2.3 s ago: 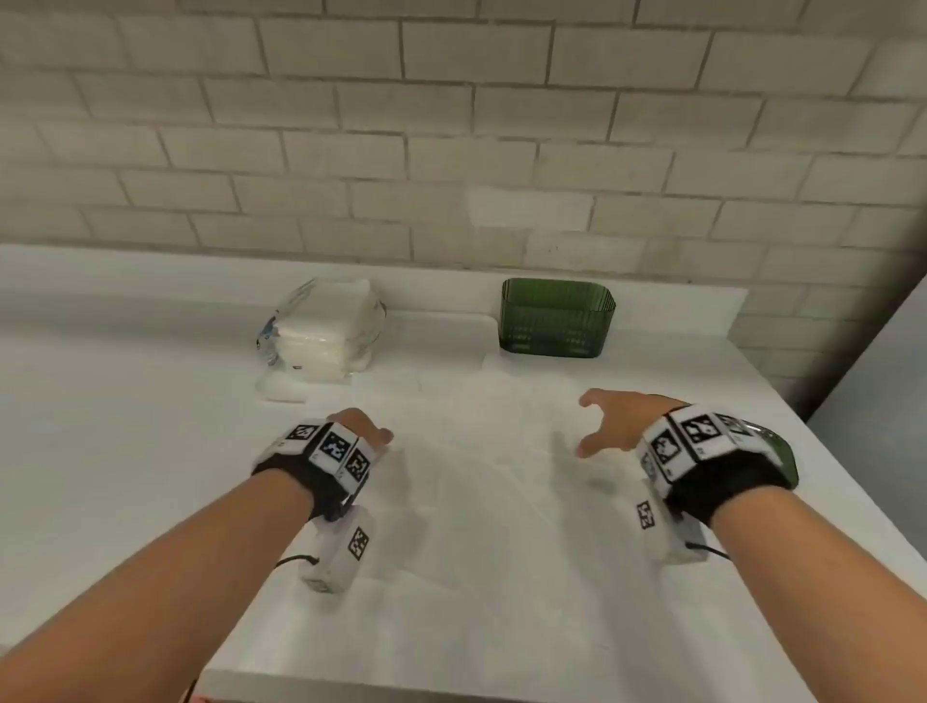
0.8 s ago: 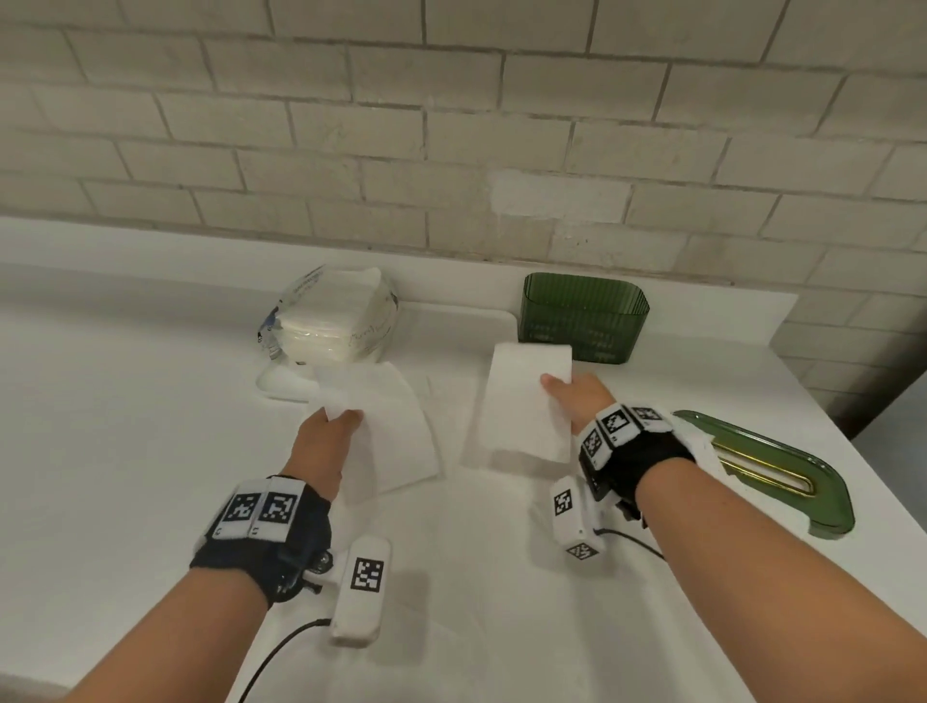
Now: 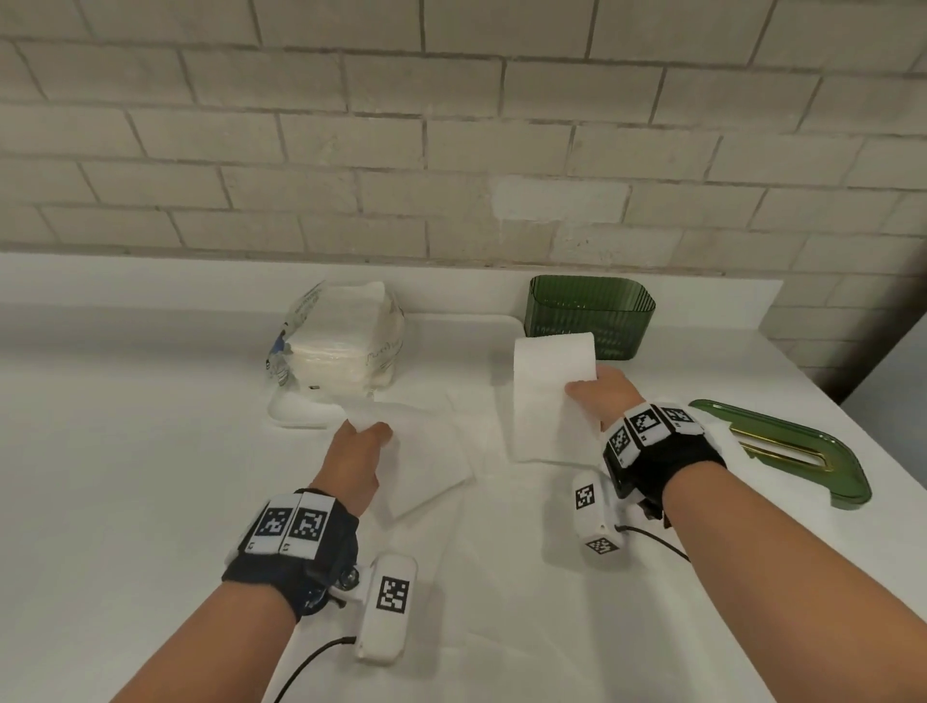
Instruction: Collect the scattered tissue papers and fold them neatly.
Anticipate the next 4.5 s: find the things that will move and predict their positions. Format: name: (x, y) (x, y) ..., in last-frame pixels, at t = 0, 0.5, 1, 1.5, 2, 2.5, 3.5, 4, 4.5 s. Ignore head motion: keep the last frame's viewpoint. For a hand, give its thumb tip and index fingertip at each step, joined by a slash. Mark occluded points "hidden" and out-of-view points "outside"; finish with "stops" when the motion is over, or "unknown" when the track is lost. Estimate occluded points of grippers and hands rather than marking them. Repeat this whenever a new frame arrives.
stack of white tissues: (414, 454) (469, 417) (421, 481) (423, 484) (404, 478) (425, 498) (499, 494) (576, 442) (583, 422)
left hand: (388, 438)/(396, 433) (438, 389)/(471, 396) (391, 458)/(399, 437) (392, 465)/(395, 446) (370, 452)/(371, 438) (396, 471)/(399, 456) (476, 463)/(487, 452) (541, 381)/(559, 389) (597, 421)/(575, 395)
right hand: (573, 384)/(571, 384) (481, 399)/(481, 397) (544, 443)/(565, 440) (586, 366)/(581, 377) (559, 492)/(578, 505) (538, 536)/(554, 492) (620, 461)/(634, 426) (584, 402)/(582, 379) (598, 436)/(589, 392)

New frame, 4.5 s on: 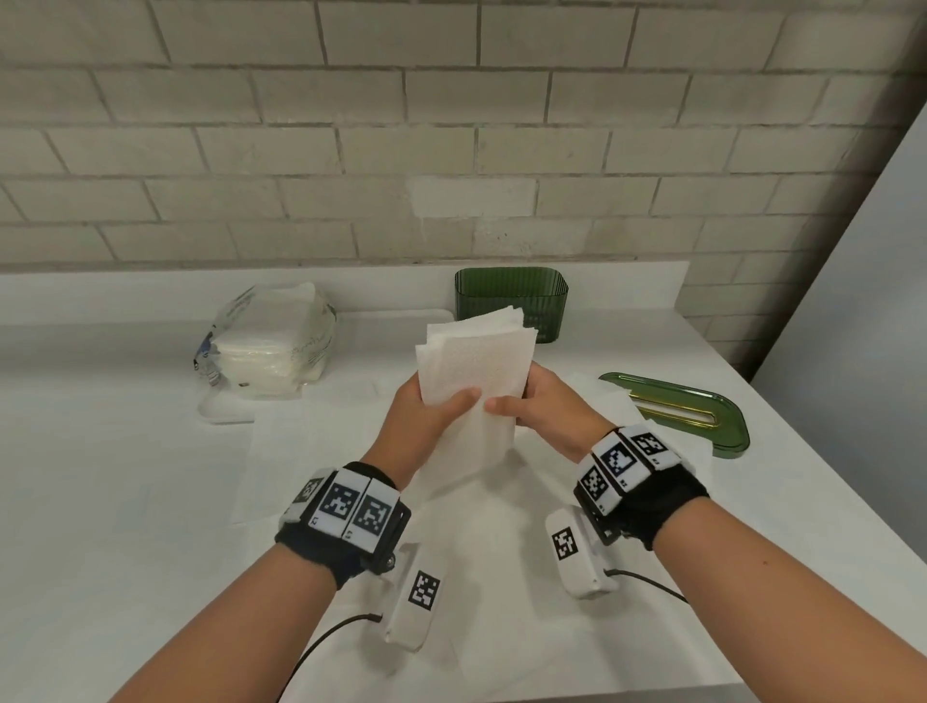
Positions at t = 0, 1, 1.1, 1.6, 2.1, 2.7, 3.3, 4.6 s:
stack of white tissues: (472, 391) (484, 399) (487, 417) (490, 446) (488, 434) (486, 440) (508, 393) (476, 391)
left hand: (477, 387)/(465, 368) (435, 387)/(435, 370) (455, 407)/(451, 388) (472, 455)/(463, 431) (450, 433)/(450, 417) (468, 427)/(459, 416) (472, 414)/(473, 403) (463, 361)/(451, 350)
right hand: (485, 403)/(483, 366) (529, 401)/(527, 371) (530, 397)/(530, 371) (525, 433)/(526, 409) (536, 421)/(536, 394) (524, 430)/(524, 398) (519, 385)/(513, 367) (514, 451)/(514, 435)

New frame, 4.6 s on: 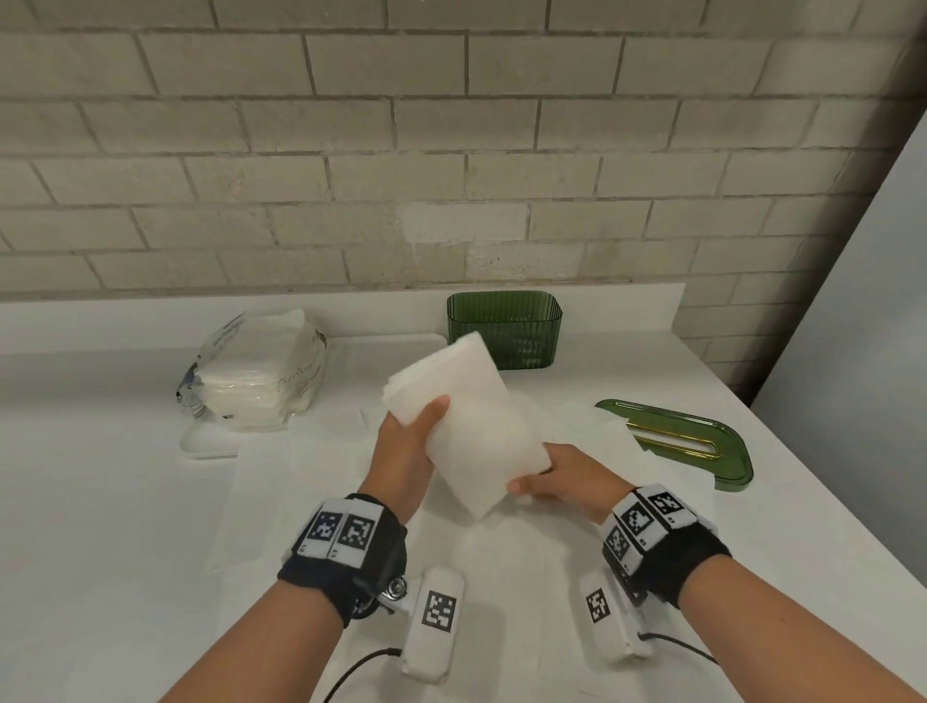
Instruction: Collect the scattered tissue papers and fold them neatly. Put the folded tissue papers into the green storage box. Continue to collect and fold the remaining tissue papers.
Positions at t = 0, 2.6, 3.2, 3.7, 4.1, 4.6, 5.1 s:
stack of white tissues: (466, 423) hidden (507, 348) stops
stack of white tissues: hidden hidden hidden hidden (338, 524) (330, 530) (331, 481)

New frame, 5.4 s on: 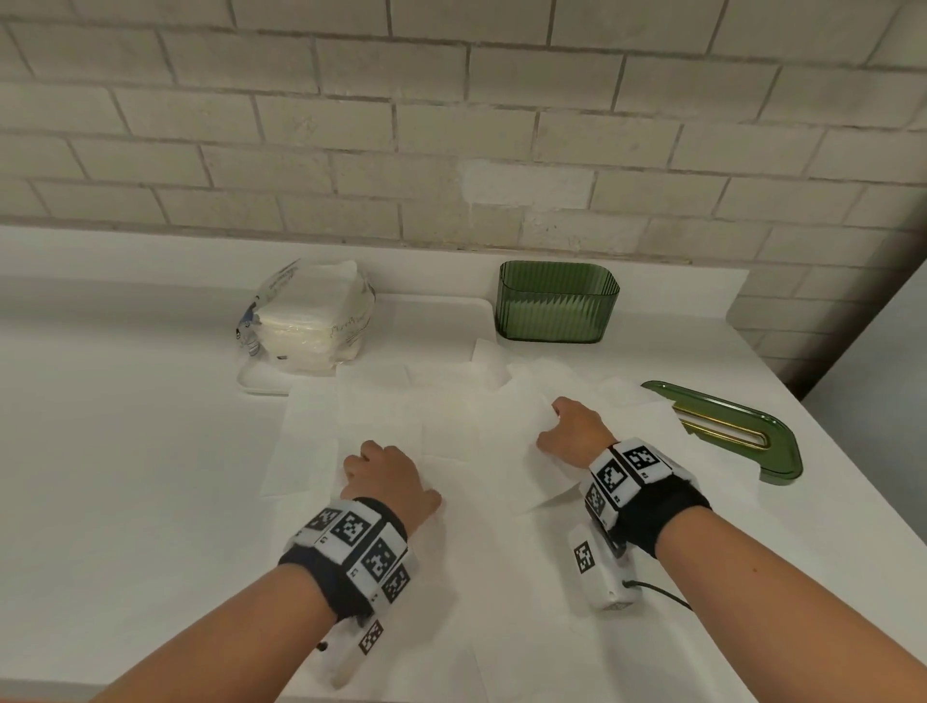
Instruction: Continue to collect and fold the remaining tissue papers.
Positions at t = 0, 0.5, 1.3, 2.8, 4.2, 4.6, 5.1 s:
stack of white tissues: (382, 428) (416, 381) (471, 493) (536, 459) (448, 459) (412, 446) (401, 448)
white tissue sheet: (536, 435) (647, 391) (641, 426) hidden hidden hidden hidden
white tissue sheet: hidden hidden hidden hidden (563, 367) (513, 341) hidden
left hand: (431, 485)/(386, 460) (417, 399)/(405, 400) (457, 487)/(461, 472) (520, 412)/(526, 414) (438, 442)/(442, 432) (399, 432)/(402, 419) (387, 435)/(394, 420)
right hand: (544, 432)/(547, 426) (670, 397)/(666, 405) (646, 468)/(688, 445) (555, 423)/(576, 403) (580, 354)/(586, 356) (522, 347)/(535, 355) (504, 397)/(531, 391)

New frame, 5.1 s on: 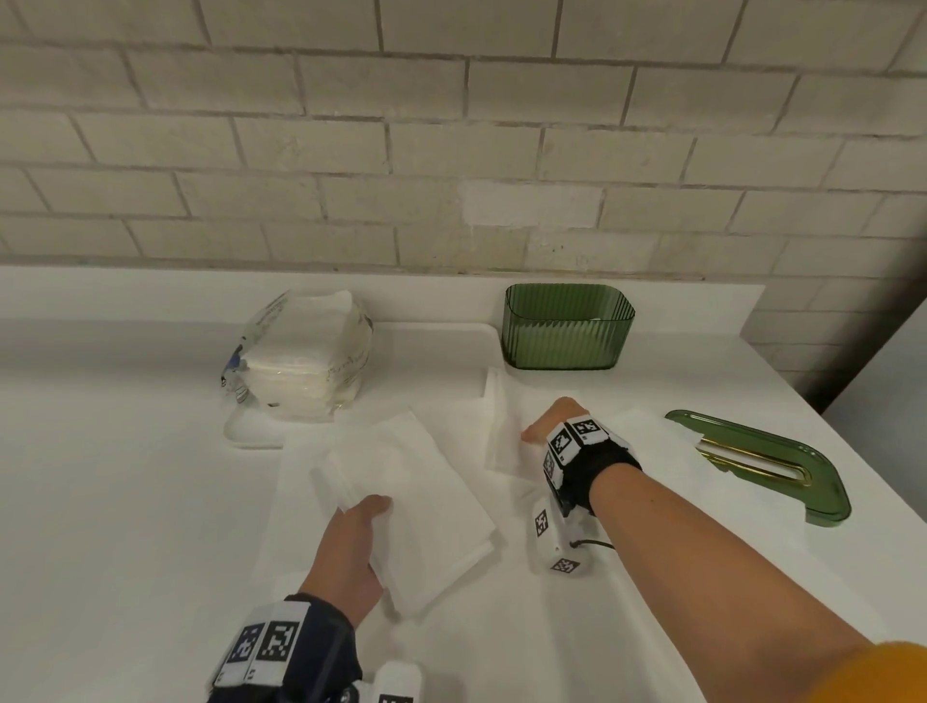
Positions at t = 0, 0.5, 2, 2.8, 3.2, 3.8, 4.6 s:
stack of white tissues: (413, 507) (410, 504) (329, 548) (306, 547) (287, 543) (297, 540) (394, 511)
white tissue sheet: (514, 420) (534, 384) hidden hidden hidden hidden hidden
white tissue sheet: hidden hidden (451, 448) (403, 379) (382, 444) (398, 426) hidden
left hand: (398, 498)/(405, 477) (398, 494)/(402, 475) (300, 530)/(310, 505) (280, 530)/(286, 506) (256, 529)/(262, 503) (270, 526)/(278, 504) (377, 500)/(385, 478)
right hand: (521, 438)/(548, 427) (555, 398)/(564, 392) (471, 464)/(492, 451) (431, 381)/(425, 379) (408, 448)/(433, 443) (424, 422)/(435, 418) (417, 485)/(426, 475)

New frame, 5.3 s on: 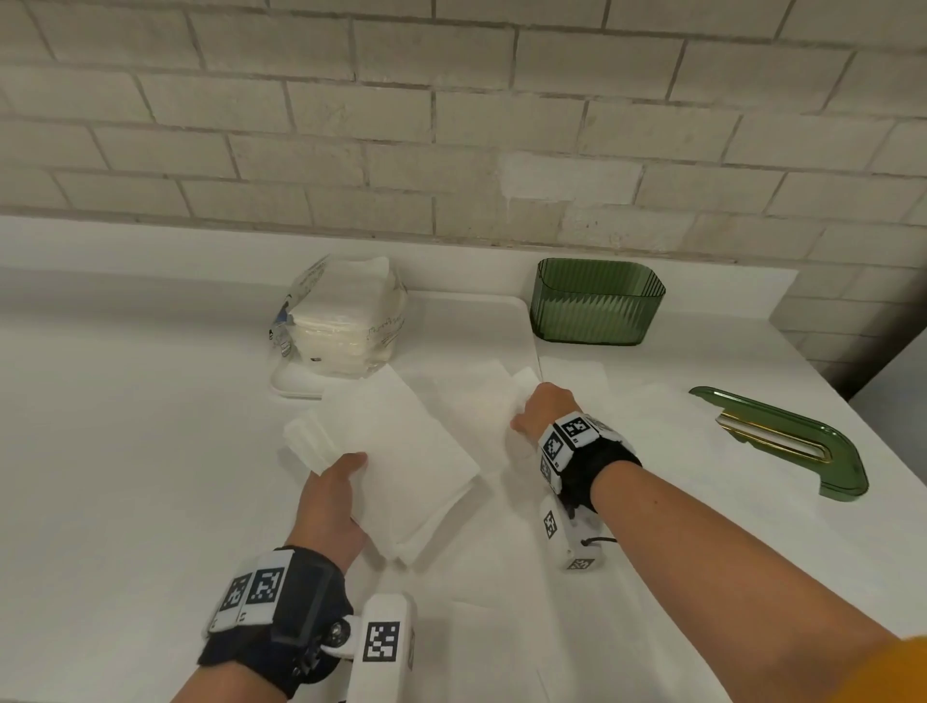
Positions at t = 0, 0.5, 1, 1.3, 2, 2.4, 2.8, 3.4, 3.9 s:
stack of white tissues: (394, 461) (420, 455) (467, 446) (490, 442) (483, 433) (501, 439) (515, 448) (509, 451) (587, 430)
white tissue sheet: (519, 399) (523, 411) (629, 326) (625, 341) (610, 417) (656, 450) (654, 452) (643, 418) hidden
left hand: (372, 453)/(373, 436) (398, 446)/(400, 430) (447, 437)/(450, 426) (471, 432)/(471, 421) (467, 425)/(464, 419) (483, 429)/(480, 420) (498, 439)/(492, 427) (491, 440)/(480, 433) (523, 382)/(571, 384)
right hand: (515, 422)/(527, 417) (534, 399)/(530, 396) (645, 296)/(647, 287) (647, 334)/(656, 334) (630, 424)/(614, 414) (666, 477)/(679, 474) (633, 485)/(676, 455) (671, 409)/(672, 398) (613, 371)/(611, 365)

